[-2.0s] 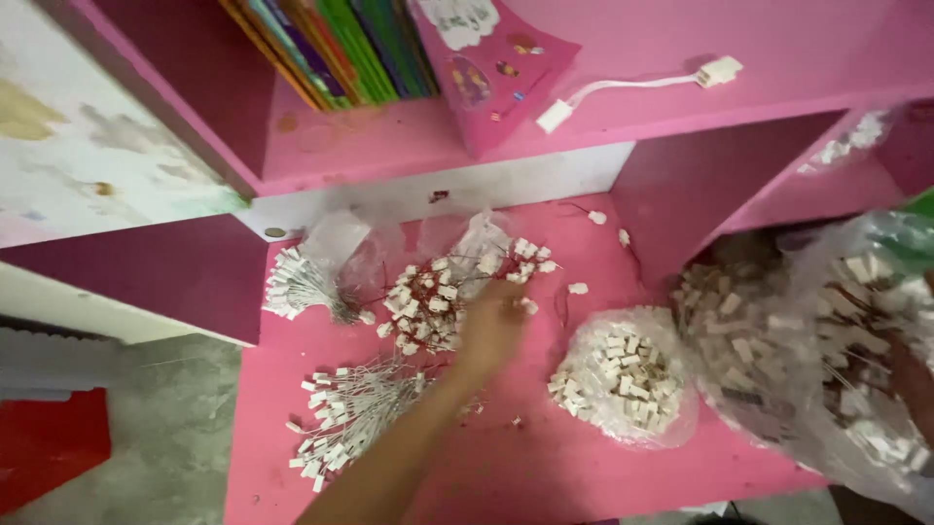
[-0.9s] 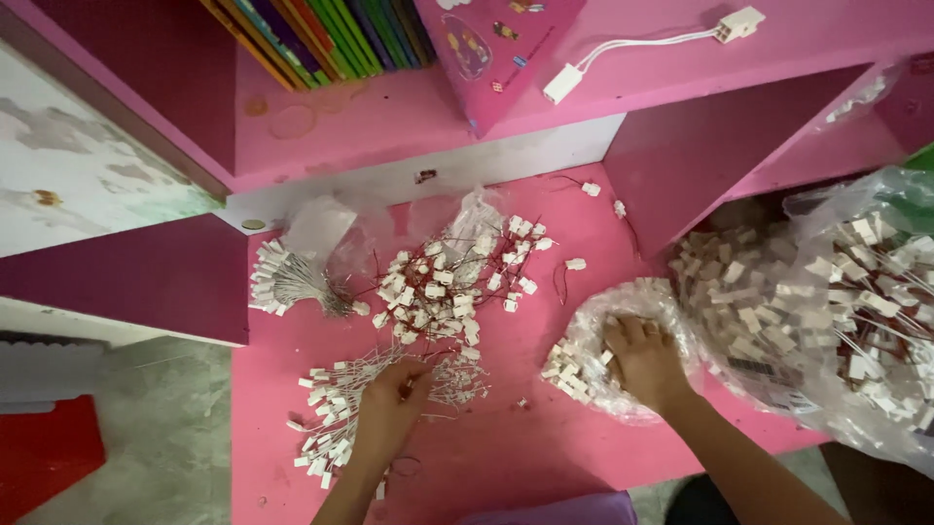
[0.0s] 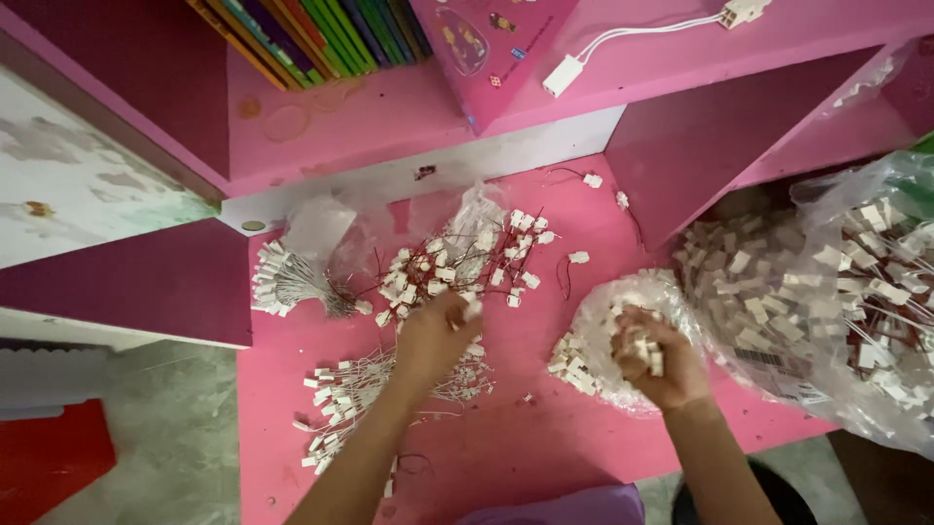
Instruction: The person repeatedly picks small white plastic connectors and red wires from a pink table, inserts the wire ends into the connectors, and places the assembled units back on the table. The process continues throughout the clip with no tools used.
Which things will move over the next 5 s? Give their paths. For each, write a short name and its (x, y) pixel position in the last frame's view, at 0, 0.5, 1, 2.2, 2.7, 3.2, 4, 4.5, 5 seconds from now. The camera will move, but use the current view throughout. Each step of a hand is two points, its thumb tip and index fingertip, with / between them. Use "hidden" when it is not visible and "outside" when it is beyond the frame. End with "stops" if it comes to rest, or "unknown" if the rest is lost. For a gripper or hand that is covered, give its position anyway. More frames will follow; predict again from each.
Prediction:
handful of white connectors: (647, 354) (542, 432) (524, 459) (533, 438) (536, 439) (522, 452) (532, 455) (535, 462) (533, 464)
red wire with white plug: (470, 311) (505, 394) (476, 414) (452, 461) (447, 469) (450, 466) (425, 488) stops
white connector housing: hidden hidden hidden hidden (499, 412) (487, 411) (496, 421) (493, 429) (494, 431)
left hand: (479, 325)/(466, 315) (486, 379)/(497, 374) (471, 366)/(483, 363) (484, 419)/(482, 425) (479, 429)/(472, 439) (476, 421)/(474, 430) (468, 445)/(456, 454) (470, 459)/(459, 465) (467, 457)/(453, 464)
right hand: (643, 318)/(626, 316) (514, 394)/(509, 406) (489, 439)/(485, 447) (511, 390)/(497, 393) (528, 413)/(505, 395) (507, 407)/(477, 395) (516, 417)/(497, 407) (508, 425)/(493, 418) (510, 428)/(497, 421)

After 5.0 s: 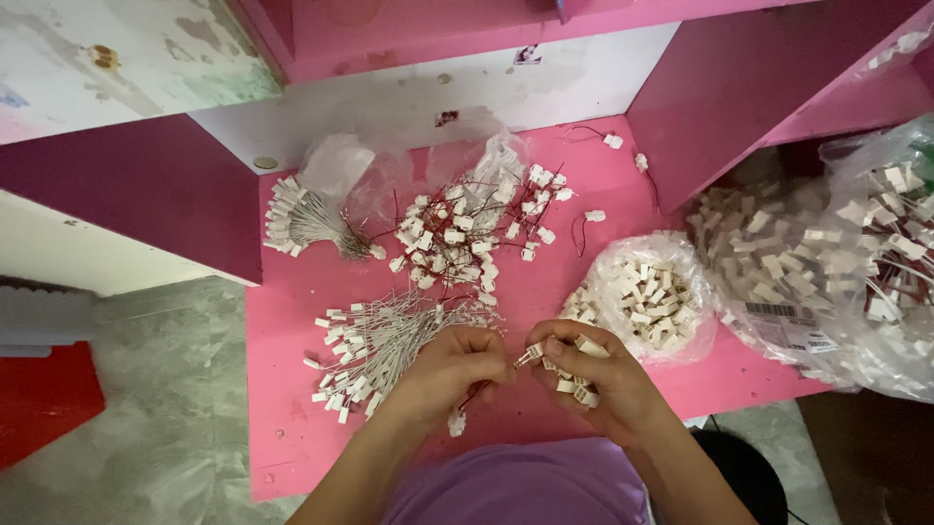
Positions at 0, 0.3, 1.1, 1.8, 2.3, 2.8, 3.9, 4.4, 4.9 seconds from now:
handful of white connectors: (574, 381) (569, 379) (556, 373) (619, 369) (567, 371) (572, 379) (572, 375) (564, 374) (556, 378)
red wire with white plug: (470, 400) (464, 404) (521, 378) (560, 360) (508, 369) (507, 401) (506, 345) (500, 350) hidden
white connector housing: (534, 351) (524, 365) (565, 355) (595, 348) (539, 358) (543, 365) (531, 336) (527, 335) (517, 336)
left hand: (508, 374)/(495, 381) (503, 377)/(497, 383) (509, 353)/(501, 364) (535, 353)/(540, 337) (522, 326)/(526, 322) (527, 354)/(531, 341) (524, 350)/(522, 328) (520, 347)/(520, 329) (512, 350)/(512, 333)
right hand: (551, 347)/(535, 343) (535, 359)/(521, 355) (526, 338)/(513, 340) (605, 332)/(592, 337) (547, 346)/(542, 347) (550, 346)/(540, 345) (562, 316)/(550, 348) (548, 322)/(541, 342) (535, 330)/(526, 352)

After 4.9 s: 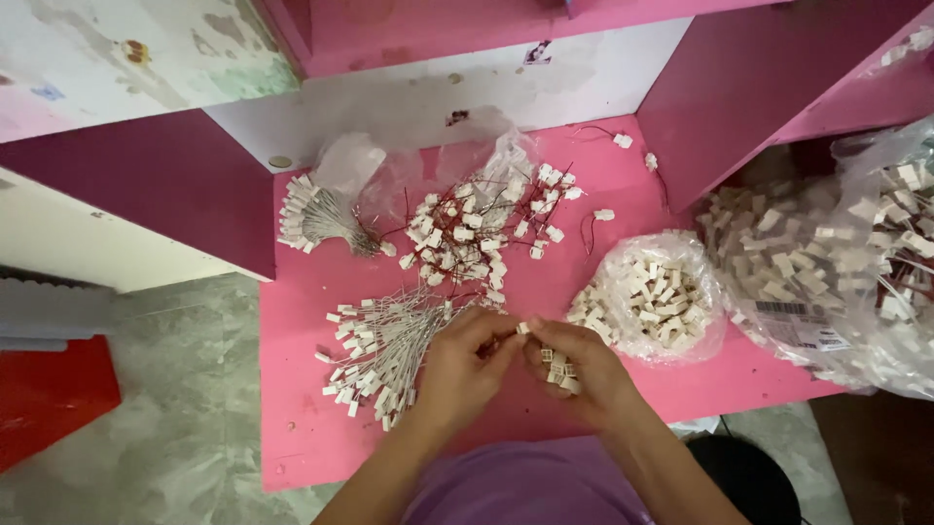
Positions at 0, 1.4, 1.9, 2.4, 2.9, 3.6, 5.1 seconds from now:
handful of white connectors: (560, 370) (540, 388) (519, 397) (524, 377) (564, 346) (563, 353) (558, 345)
red wire with white plug: hidden (501, 410) (482, 433) (492, 409) (508, 368) (506, 377) hidden
white wire with white plug: hidden (419, 399) (454, 354) (459, 315) (505, 323) (469, 390) (460, 414)
white connector housing: (522, 328) (511, 381) (501, 398) (498, 379) (533, 336) (532, 342) (525, 338)
left hand: (517, 341)/(518, 324) (416, 380)/(417, 389) (409, 342)/(430, 349) (454, 322)/(466, 320) (501, 341)/(506, 345) (500, 339)/(508, 354) (508, 350)/(504, 367)
right hand: (540, 323)/(531, 345) (500, 355)/(495, 365) (482, 383)/(472, 386) (478, 364)/(476, 368) (530, 311)/(520, 315) (530, 316)/(524, 326) (526, 318)/(518, 324)

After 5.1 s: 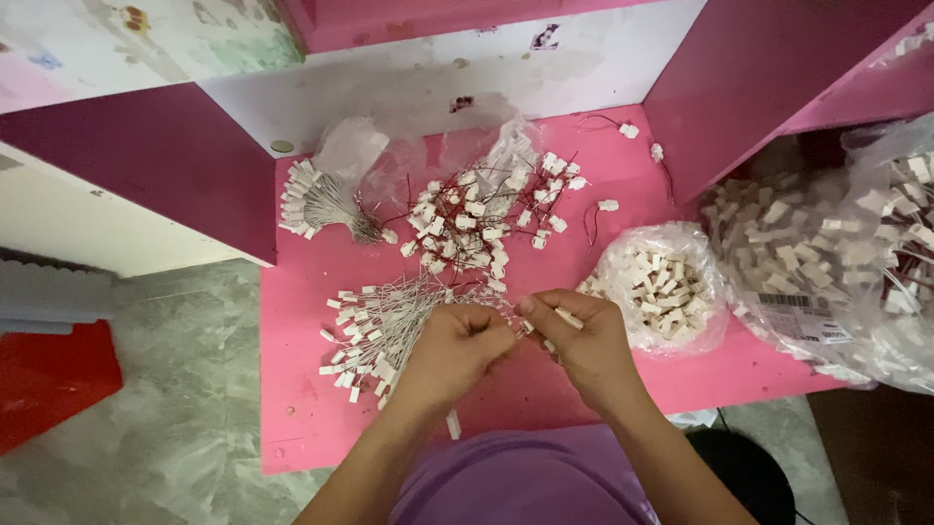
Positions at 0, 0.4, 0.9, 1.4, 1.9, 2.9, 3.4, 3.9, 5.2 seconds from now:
handful of white connectors: (559, 334) (549, 348) (548, 357) (559, 362) (563, 355) (555, 356) (556, 357) (588, 359) (570, 349)
red wire with white plug: hidden hidden hidden (506, 348) (522, 357) (515, 373) (514, 369) (532, 359) hidden
white wire with white plug: (460, 401) (465, 397) (459, 398) (452, 399) hidden hidden hidden (513, 347) hidden
white connector housing: (525, 327) (521, 327) (525, 334) (521, 325) (534, 327) (532, 322) (529, 330) (555, 334) (538, 329)
left hand: (508, 338)/(505, 355) (513, 332)/(509, 345) (519, 339)/(512, 341) (505, 336)/(509, 332) (515, 330)/(514, 315) (519, 332)/(510, 315) (518, 336)/(514, 318) (507, 318)/(513, 314) (525, 320)/(528, 312)
right hand: (527, 307)/(519, 312) (521, 306)/(513, 317) (529, 308)/(518, 324) (537, 308)/(520, 314) (540, 304)/(531, 321) (542, 301)/(533, 319) (537, 309)/(524, 325) (568, 317)/(555, 324) (551, 318)/(538, 321)

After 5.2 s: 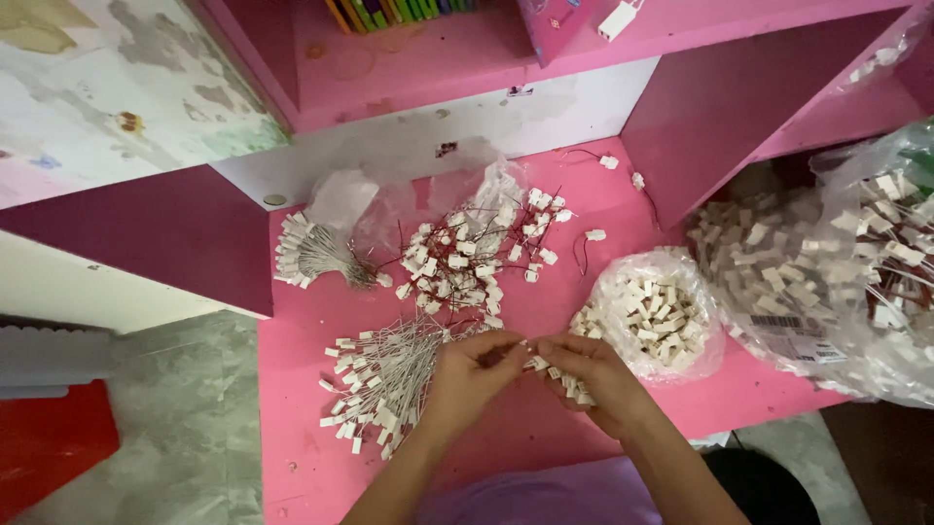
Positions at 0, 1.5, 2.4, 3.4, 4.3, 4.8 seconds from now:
handful of white connectors: (569, 382) (579, 374) (578, 363) (596, 372) (528, 366) (542, 392)
red wire with white plug: (385, 274) (385, 274) (385, 274) (395, 263) (493, 313) (484, 365)
left hand: (522, 356)/(525, 347) (526, 361)/(526, 339) (529, 363)/(530, 345) (411, 262)/(393, 273) (478, 324)/(487, 325) (468, 317)/(482, 322)
right hand: (548, 352)/(536, 355) (559, 337)/(560, 347) (547, 345)/(548, 351) (577, 348)/(573, 352) (503, 331)/(491, 343) (503, 383)/(501, 396)

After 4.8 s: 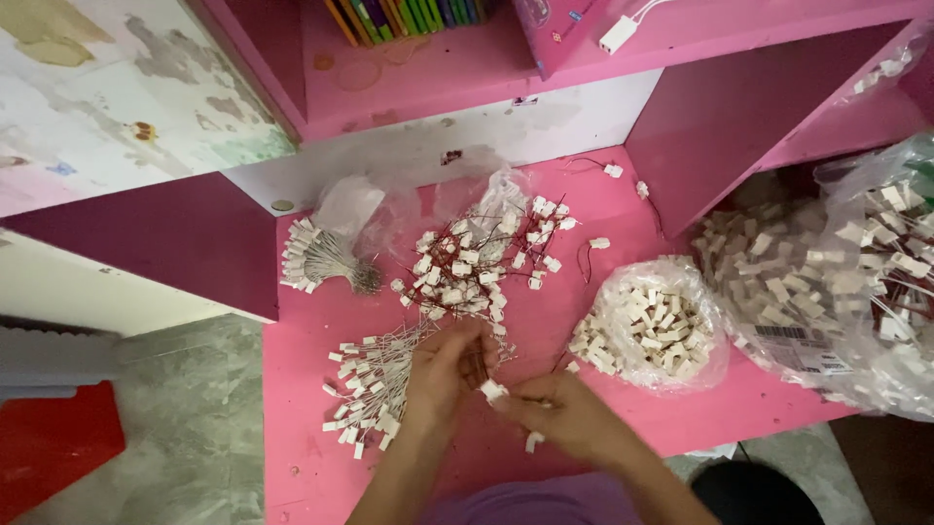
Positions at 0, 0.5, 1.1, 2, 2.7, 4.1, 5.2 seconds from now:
handful of white connectors: (546, 404) (578, 391) (578, 391) (583, 398) (588, 389) (615, 400) (602, 408)
red wire with white plug: (487, 379) (483, 435) (494, 424) (485, 433) (481, 429) (541, 382) (536, 389)
white connector housing: hidden hidden hidden (544, 363) (539, 365) (585, 363) (575, 378)
left hand: (473, 328)/(486, 333) (521, 378)/(534, 395) (527, 382)/(534, 392) (513, 386)/(519, 397) (506, 377)/(514, 392) (500, 336)/(502, 331) (507, 348)/(508, 342)
right hand: (507, 395)/(505, 408) (544, 359)/(534, 359) (544, 357)/(544, 366) (563, 371)/(550, 347) (552, 373)/(542, 352) (595, 354)/(581, 359) (580, 362)/(572, 373)

